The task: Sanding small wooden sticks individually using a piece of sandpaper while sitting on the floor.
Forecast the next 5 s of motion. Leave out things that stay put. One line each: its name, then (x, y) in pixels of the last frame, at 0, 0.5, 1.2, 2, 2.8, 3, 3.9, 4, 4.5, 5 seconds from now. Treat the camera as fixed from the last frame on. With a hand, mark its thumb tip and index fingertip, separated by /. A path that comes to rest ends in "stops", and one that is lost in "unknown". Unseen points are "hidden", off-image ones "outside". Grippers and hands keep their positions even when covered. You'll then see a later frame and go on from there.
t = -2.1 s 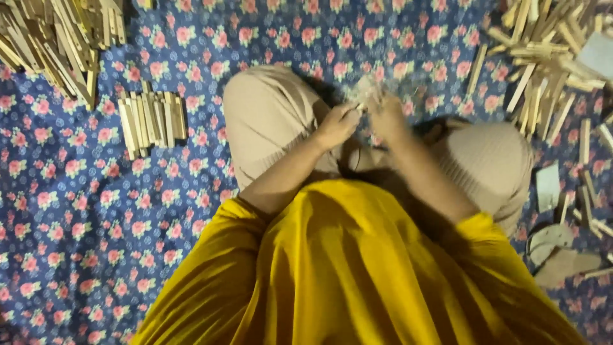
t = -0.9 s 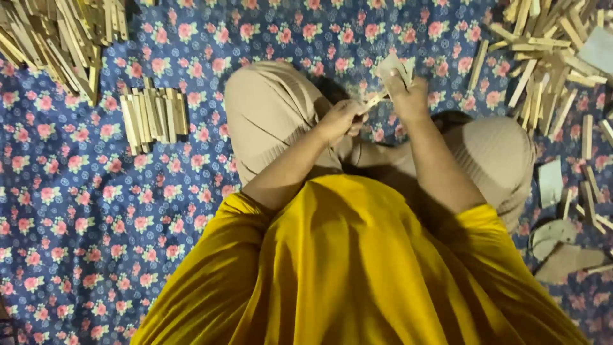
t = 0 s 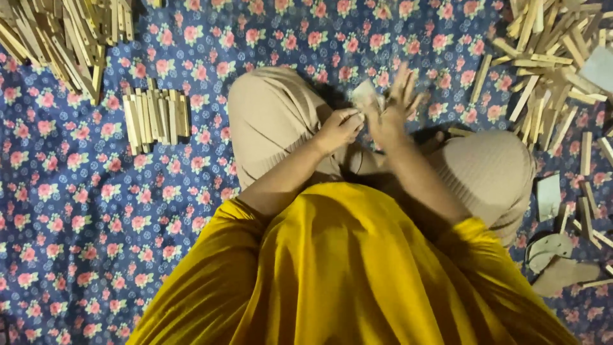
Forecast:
small piece of sandpaper: (365, 95) (390, 75) (379, 62) hidden (405, 97) (421, 82) (387, 97) (407, 81) (388, 91) (417, 80)
small wooden stick: (360, 114) (369, 107) (230, 74) (127, 141) hidden hidden hidden hidden hidden hidden
small wooden stick: hidden hidden hidden hidden (378, 82) (383, 93) (376, 108) (386, 108) (376, 107) (394, 109)
left hand: (359, 117)/(361, 124) (359, 120)/(365, 106) (235, 104)/(225, 88) (157, 123)/(118, 139) (379, 99)/(376, 95) (373, 98)/(371, 110) (379, 100)/(378, 109) (380, 100)/(383, 105) (381, 102)/(378, 108) (392, 111)/(391, 116)
right hand: (373, 93)/(405, 65) (389, 78)/(413, 65) (379, 68)/(379, 59) (520, 88)/(523, 84) (397, 104)/(410, 102) (412, 89)/(425, 73) (387, 97)/(394, 78) (407, 83)/(415, 71) (391, 96)/(394, 83) (410, 78)/(415, 93)

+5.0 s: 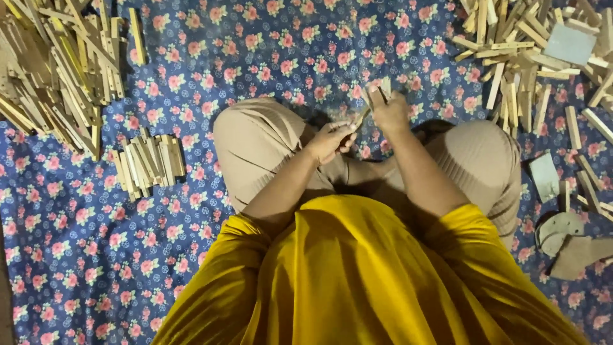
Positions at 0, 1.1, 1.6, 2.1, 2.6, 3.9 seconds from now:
small piece of sandpaper: (378, 90) (378, 94) (366, 101) (355, 116) (374, 93) (369, 90)
small wooden stick: (358, 121) (359, 125) (354, 128) (348, 133) (355, 124) (352, 122)
left hand: (356, 123)/(357, 128) (353, 134)/(354, 131) (351, 138)/(352, 148) (350, 136)/(351, 139) (351, 127)/(347, 133) (351, 134)/(352, 133)
right hand: (371, 90)/(380, 102) (371, 101)/(384, 111) (360, 108)/(367, 96) (356, 117)/(362, 108) (359, 95)/(370, 102) (360, 98)/(367, 104)

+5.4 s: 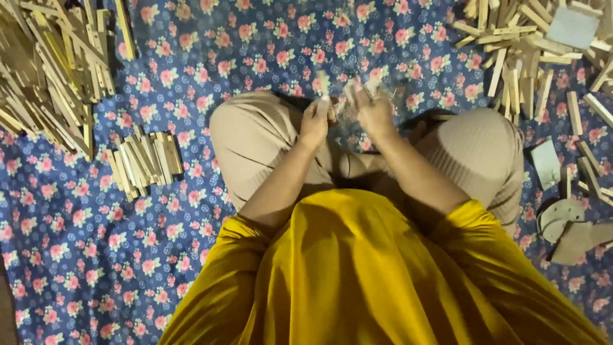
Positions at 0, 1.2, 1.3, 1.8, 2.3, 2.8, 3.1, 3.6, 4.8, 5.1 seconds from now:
small piece of sandpaper: (352, 94) (381, 81) (368, 78) (347, 96) (344, 103) (363, 85) (360, 79) (345, 96) (338, 104) (371, 90)
small wooden stick: (324, 91) (356, 106) (348, 106) (340, 115) (337, 121) (345, 111) (349, 109) (336, 115) (337, 125) (287, 104)
left hand: (331, 96)/(332, 104) (347, 113)/(348, 107) (349, 114)/(348, 111) (340, 119)/(336, 128) (341, 118)/(343, 127) (344, 111)/(344, 119) (343, 111)/(342, 127) (341, 119)/(342, 119) (346, 131)/(338, 128) (287, 132)/(289, 123)
right hand: (353, 85)/(358, 94) (371, 75)/(375, 85) (360, 87)/(369, 90) (351, 96)/(356, 100) (351, 106)/(355, 100) (354, 88)/(359, 89) (362, 88)/(362, 74) (350, 99)/(345, 85) (343, 107)/(344, 95) (378, 87)/(368, 77)

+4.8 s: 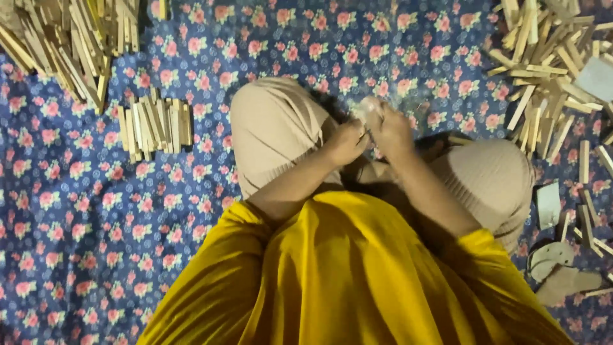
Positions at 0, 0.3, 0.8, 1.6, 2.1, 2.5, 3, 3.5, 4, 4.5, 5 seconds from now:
small piece of sandpaper: (369, 108) (405, 101) (421, 98) hidden hidden hidden hidden hidden hidden hidden hidden
small wooden stick: (362, 129) (322, 98) (137, 138) hidden hidden hidden hidden hidden hidden hidden hidden
small wooden stick: hidden hidden hidden hidden hidden hidden (370, 107) (363, 110) (374, 109) (453, 152) (426, 140)
bunch of wooden sticks: (542, 67) (542, 67) (542, 67) (542, 67) (542, 67) (542, 67) (542, 67) (542, 67) (525, 59) (534, 66) (504, 77)
left hand: (370, 136)/(362, 132) (316, 125)/(319, 117) (178, 138)/(154, 128) (274, 78)/(247, 54) (388, 139)/(394, 118) (382, 133)/(386, 118) (378, 110)/(376, 113) (369, 118)/(374, 121) (378, 120)/(377, 128) (441, 148)/(445, 140) (474, 138)/(475, 132)
right hand: (374, 112)/(376, 101) (412, 100)/(404, 88) (425, 98)/(420, 94) (506, 132)/(532, 133) (495, 124)/(539, 116) (497, 110)/(520, 94) (378, 128)/(385, 117) (533, 103)/(548, 92) (532, 83)/(534, 76) (583, 52)/(588, 37) (509, 79)/(524, 63)

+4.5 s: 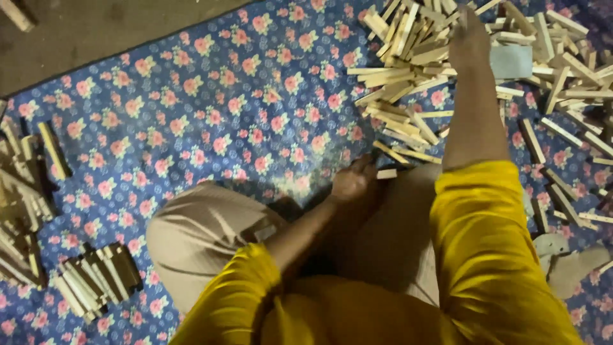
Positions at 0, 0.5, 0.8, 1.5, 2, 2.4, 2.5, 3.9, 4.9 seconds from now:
small piece of sandpaper: hidden hidden hidden hidden (275, 183) (288, 164) (292, 158) (268, 176) (280, 168)
small wooden stick: (383, 174) (347, 179) (324, 183) (264, 191) (278, 191) (286, 189) (286, 190) (266, 189) (266, 179)
bunch of wooden sticks: (417, 62) (399, 76) (372, 94) (341, 127) stops
left hand: (370, 176)/(371, 166) (399, 151)/(398, 144) (355, 141)/(360, 132) (265, 194)/(274, 192) (274, 192)/(279, 198) (284, 202)/(289, 202) (283, 203)/(288, 202) (264, 194)/(264, 204) (262, 195)/(264, 185)
right hand: (459, 26)/(456, 10) (408, 76)/(415, 53) (375, 97)/(378, 78) (413, 100)/(422, 83) (270, 184)/(286, 172) (278, 166)/(288, 159) (283, 163)/(291, 157) (280, 191)/(262, 178) (277, 199)/(272, 178)

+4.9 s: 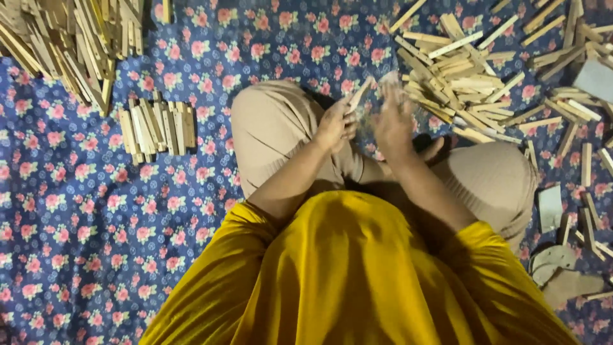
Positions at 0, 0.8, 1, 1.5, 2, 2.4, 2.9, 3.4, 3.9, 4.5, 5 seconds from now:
small piece of sandpaper: (390, 83) (358, 99) (380, 78) (359, 96) (388, 73) (359, 97) (375, 77) (362, 94) (393, 94) (357, 97) (383, 80)
small wooden stick: (358, 96) (366, 94) (361, 100) (365, 98) (360, 90) (368, 93) (360, 98) (360, 99) (375, 105) (359, 93) (360, 102)
left hand: (348, 108)/(352, 102) (349, 107)/(345, 109) (352, 104)/(356, 103) (353, 99)/(361, 104) (348, 96)/(352, 100) (349, 96)/(349, 103) (353, 94)/(353, 103) (350, 100)/(355, 99) (361, 102)/(357, 105) (349, 97)/(355, 106) (357, 97)/(352, 115)
right hand: (368, 114)/(380, 90) (363, 117)/(351, 98) (372, 104)/(370, 76) (364, 118)/(354, 97) (382, 102)/(379, 79) (361, 110)/(351, 102) (371, 103)/(366, 79) (371, 110)/(362, 88) (393, 93)/(396, 79) (362, 114)/(353, 95) (376, 103)/(373, 78)

